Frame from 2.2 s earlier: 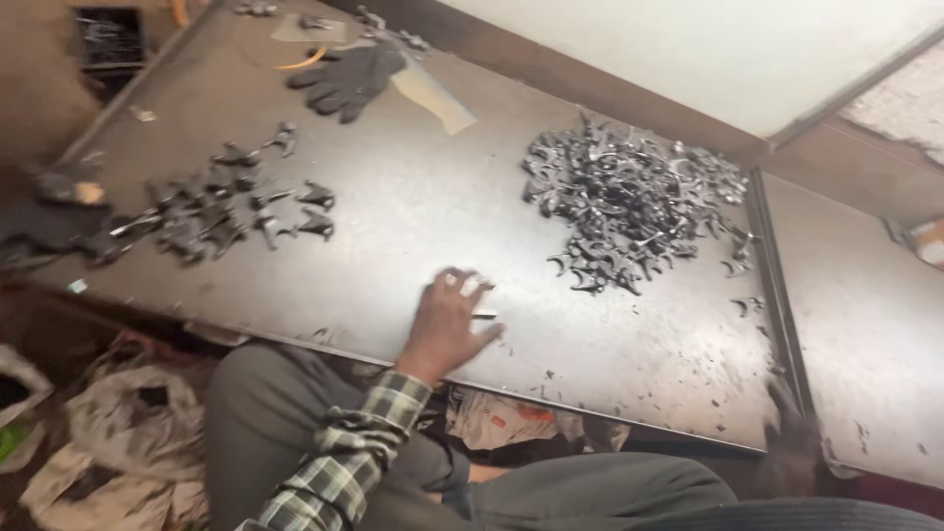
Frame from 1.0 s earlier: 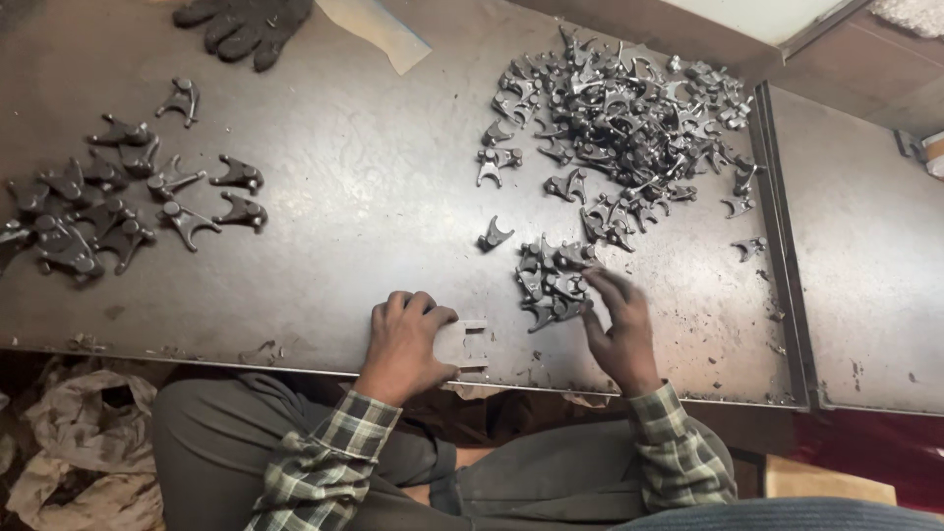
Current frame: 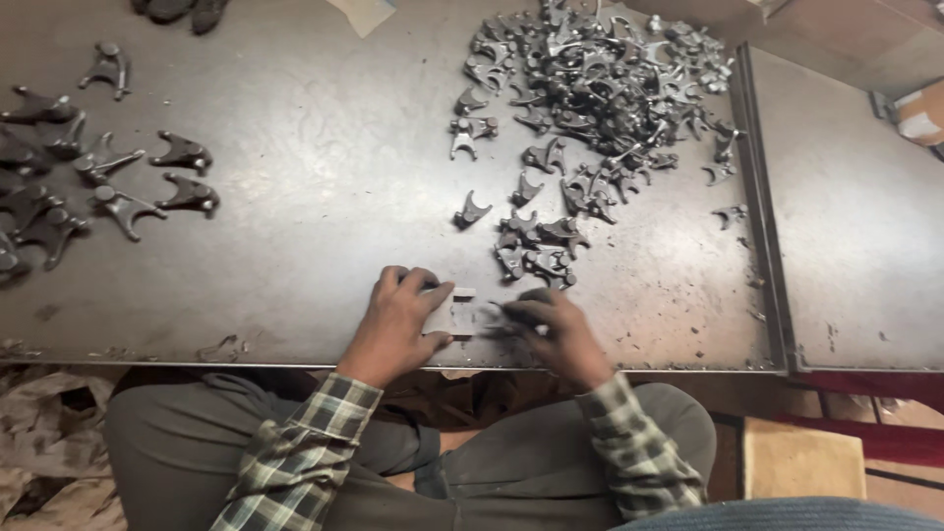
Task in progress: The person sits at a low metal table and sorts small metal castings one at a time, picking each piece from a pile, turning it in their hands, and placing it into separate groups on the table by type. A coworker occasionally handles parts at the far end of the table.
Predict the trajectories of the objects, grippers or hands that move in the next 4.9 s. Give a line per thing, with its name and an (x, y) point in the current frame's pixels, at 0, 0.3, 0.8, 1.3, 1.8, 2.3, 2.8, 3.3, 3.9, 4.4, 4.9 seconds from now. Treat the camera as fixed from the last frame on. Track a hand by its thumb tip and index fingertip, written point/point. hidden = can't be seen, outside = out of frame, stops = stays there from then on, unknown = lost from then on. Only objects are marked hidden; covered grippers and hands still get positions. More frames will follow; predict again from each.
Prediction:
small forked metal casting: (504, 317) (833, 238) hidden hidden hidden hidden hidden hidden hidden hidden hidden
small forked metal casting: (559, 277) (559, 277) (509, 306) (492, 316) (865, 249) hidden hidden hidden hidden hidden hidden
small forked metal casting: hidden hidden (558, 274) (558, 274) (558, 274) (499, 313) (496, 314) (860, 213) hidden hidden hidden
small forked metal casting: hidden hidden hidden hidden hidden (542, 261) (542, 261) (542, 261) (515, 310) (493, 309) (766, 279)
right hand: (518, 333)/(514, 310) (685, 278)/(752, 252) (516, 313)/(521, 294) (505, 328)/(504, 305) (574, 295)/(588, 264) (509, 324)/(510, 305) (510, 323)/(506, 306) (548, 274)/(560, 244) (525, 320)/(525, 293) (498, 317)/(500, 295) (699, 287)/(729, 265)

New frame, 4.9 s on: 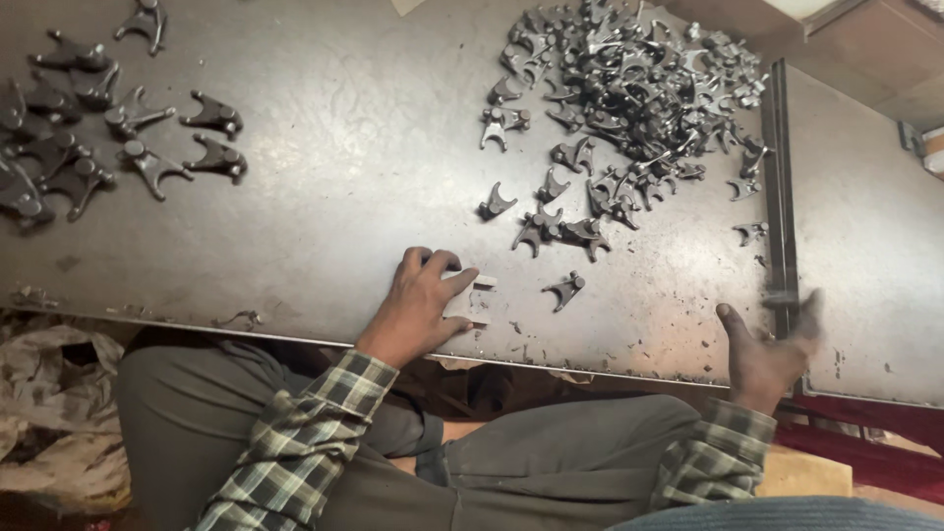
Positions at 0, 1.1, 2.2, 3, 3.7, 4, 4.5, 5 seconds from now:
flat notched metal gauge: (469, 299) (465, 298) (450, 299) (466, 300) stops
small forked metal casting: (565, 291) (536, 304) hidden hidden hidden hidden hidden hidden
small forked metal casting: (529, 233) (529, 233) (540, 274) (498, 303) hidden hidden hidden hidden
small forked metal casting: (496, 204) (496, 204) (496, 204) (496, 204) (534, 274) (525, 299) (573, 279) hidden
small forked metal casting: hidden hidden (549, 222) (549, 222) (549, 222) (549, 222) (549, 222) (549, 244)
right hand: (711, 301)/(744, 282) (534, 317)/(535, 297) (527, 278)/(543, 263) (508, 319)/(512, 298) (530, 286)/(539, 269) (531, 310)/(536, 291) (575, 285)/(579, 254) (553, 253)/(554, 240)

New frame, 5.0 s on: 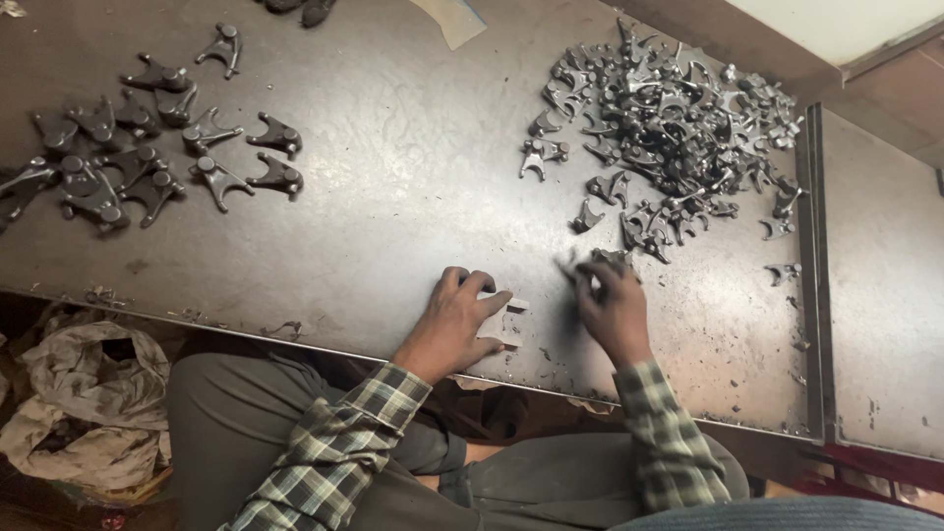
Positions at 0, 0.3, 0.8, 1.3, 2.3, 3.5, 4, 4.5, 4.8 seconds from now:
small forked metal casting: (580, 273) (544, 326) (613, 319) hidden hidden hidden hidden hidden hidden
small forked metal casting: (611, 258) (611, 258) (611, 258) (588, 289) (559, 318) hidden hidden hidden hidden
small forked metal casting: (587, 218) (587, 218) (587, 218) (587, 218) (587, 218) (586, 236) (560, 317) (537, 324) (536, 326)
right hand: (580, 281)/(582, 268) (554, 338)/(557, 318) (600, 321)/(601, 302) (593, 301)/(589, 280) (559, 329)/(565, 307) (576, 243)/(588, 234) (567, 326)/(567, 312) (549, 339)/(547, 323) (542, 342)/(541, 327)

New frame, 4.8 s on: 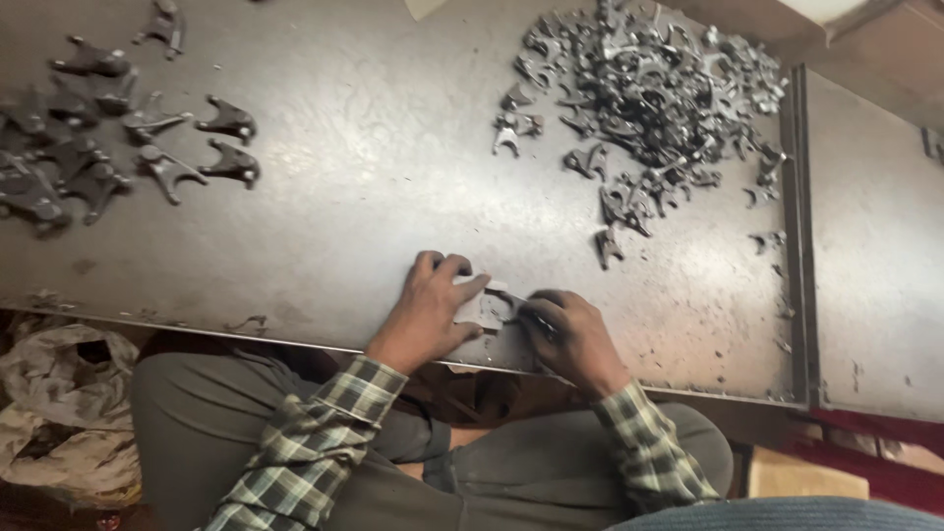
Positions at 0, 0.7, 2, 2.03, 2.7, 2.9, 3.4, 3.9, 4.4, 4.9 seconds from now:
flat notched metal gauge: (478, 307) (455, 303) (494, 330) (492, 329) (487, 326) (489, 325) (483, 317) (482, 312) stops
small forked metal casting: (516, 308) (866, 298) hidden hidden hidden hidden hidden hidden hidden hidden
small forked metal casting: hidden hidden hidden hidden (522, 289) (530, 290) (542, 316) (540, 314) (520, 312) (550, 301)
left hand: (477, 335)/(486, 279) (450, 335)/(462, 279) (496, 360)/(500, 314) (495, 358)/(500, 312) (484, 350)/(494, 301) (489, 349)/(496, 300) (484, 341)/(492, 288) stops
right hand: (526, 323)/(524, 309) (818, 323)/(859, 287) (524, 25)/(543, 23) (519, 30)/(539, 24) (499, 237)/(510, 187) (572, 244)/(575, 207) (554, 327)/(550, 309) (544, 327)/(551, 302) (525, 327)/(531, 303) (561, 308)/(561, 289)

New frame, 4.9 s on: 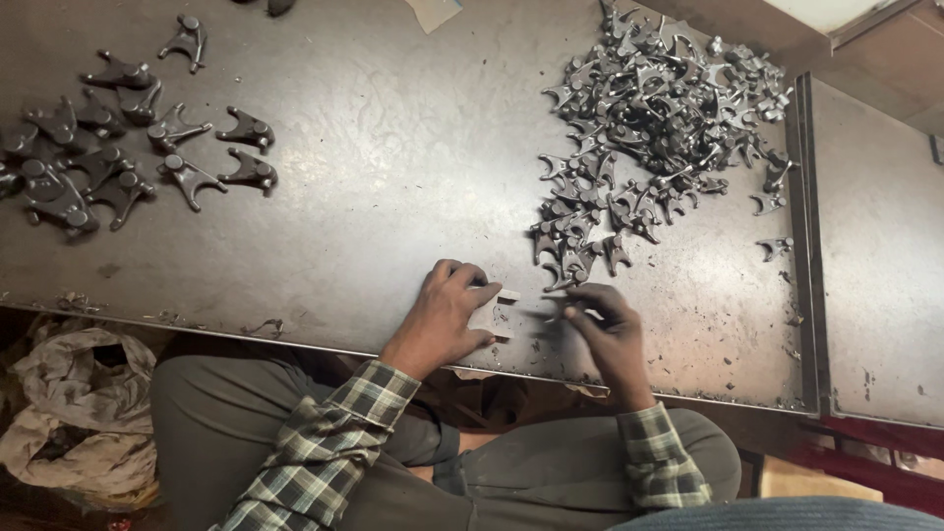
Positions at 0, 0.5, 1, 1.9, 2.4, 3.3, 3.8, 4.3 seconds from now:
small forked metal casting: (562, 276) (563, 281) (530, 313) (643, 274) hidden hidden hidden hidden
small forked metal casting: hidden hidden (587, 259) (587, 259) (569, 317) (605, 301) hidden hidden
small forked metal casting: hidden hidden (565, 262) (565, 262) (565, 262) (565, 262) (563, 266) (532, 313)
right hand: (568, 314)/(568, 294) (566, 296)/(576, 274) (539, 330)/(541, 304) (611, 272)/(619, 262) (570, 329)/(579, 306) (605, 302)/(595, 289) (578, 277)/(579, 254) (541, 330)/(549, 310)

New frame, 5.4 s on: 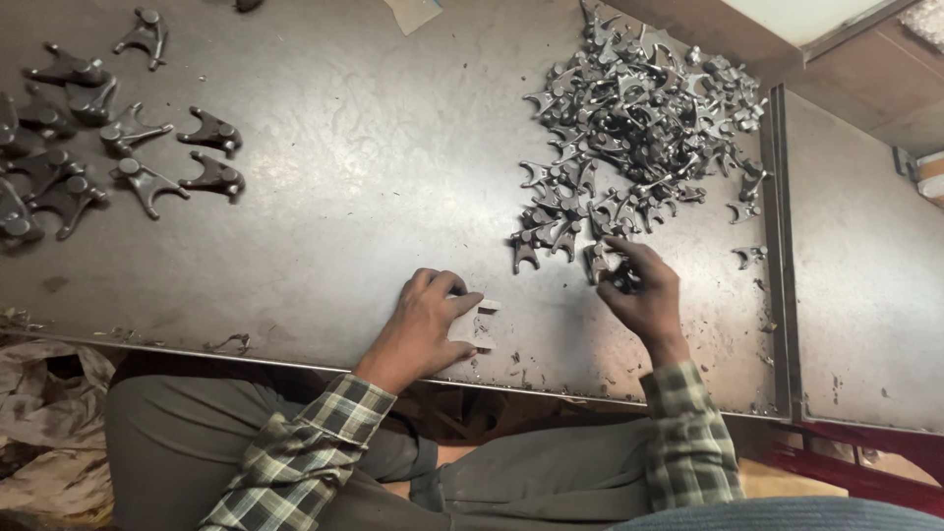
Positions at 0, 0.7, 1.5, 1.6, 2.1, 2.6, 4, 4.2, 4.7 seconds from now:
flat notched metal gauge: (472, 323) (474, 321) (473, 320) (469, 321) (446, 319) (440, 316) (465, 322) stops
small forked metal casting: (597, 263) (576, 302) (506, 325) (503, 331) (888, 325) hidden hidden hidden hidden
small forked metal casting: (524, 254) (524, 254) (524, 254) (524, 254) (524, 254) (524, 254) (539, 329) (521, 334) (506, 328)
left hand: (469, 352)/(479, 298) (471, 348)/(481, 295) (474, 349)/(481, 297) (466, 351)/(473, 297) (439, 343)/(451, 289) (435, 345)/(444, 292) (463, 353)/(473, 299) stops
right hand: (602, 280)/(608, 245) (588, 314)/(594, 280) (516, 339)/(518, 313) (516, 341)/(518, 318) (810, 329)/(899, 300) (506, 192)/(545, 157) (540, 337)/(549, 312) (526, 344)/(534, 321) (522, 332)/(524, 314)

